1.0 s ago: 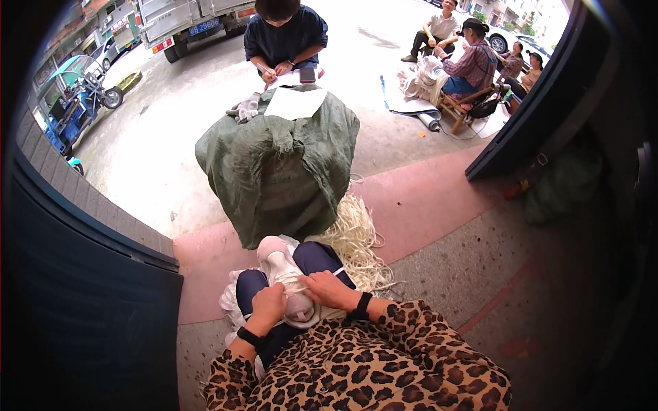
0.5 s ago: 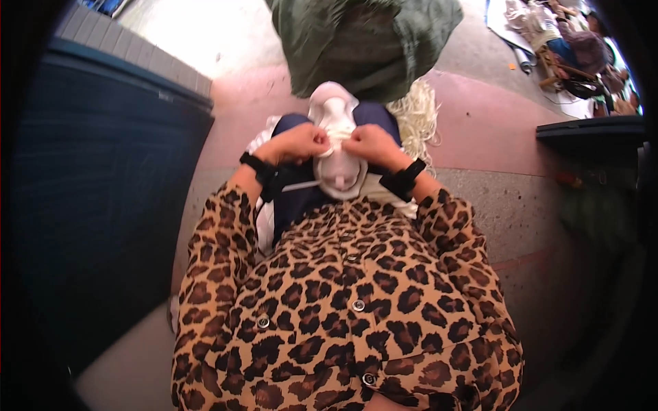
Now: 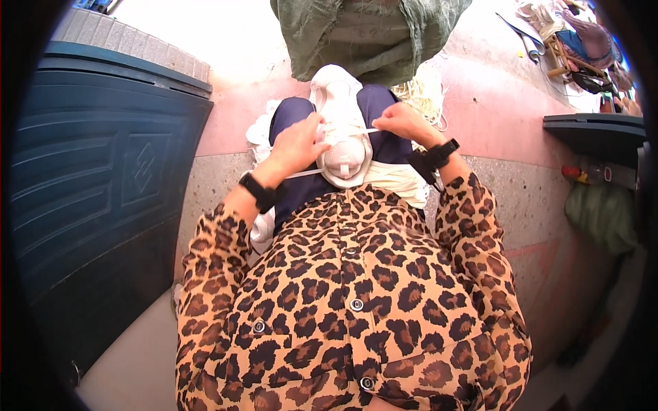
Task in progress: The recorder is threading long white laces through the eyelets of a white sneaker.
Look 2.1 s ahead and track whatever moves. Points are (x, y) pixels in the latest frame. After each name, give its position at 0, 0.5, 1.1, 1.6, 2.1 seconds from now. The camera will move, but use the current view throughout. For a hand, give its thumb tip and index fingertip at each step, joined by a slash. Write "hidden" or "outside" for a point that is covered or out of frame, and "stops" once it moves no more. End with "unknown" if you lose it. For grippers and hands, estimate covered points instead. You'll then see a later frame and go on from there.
left hand: (326, 143)/(320, 122) (277, 158)/(278, 153) (151, 95)/(164, 90) (308, 124)/(309, 119) (311, 142)/(310, 140)
right hand: (378, 125)/(389, 128) (409, 131)/(404, 122) (501, 119)/(492, 113) (379, 139)/(379, 137) (374, 136)/(375, 132)

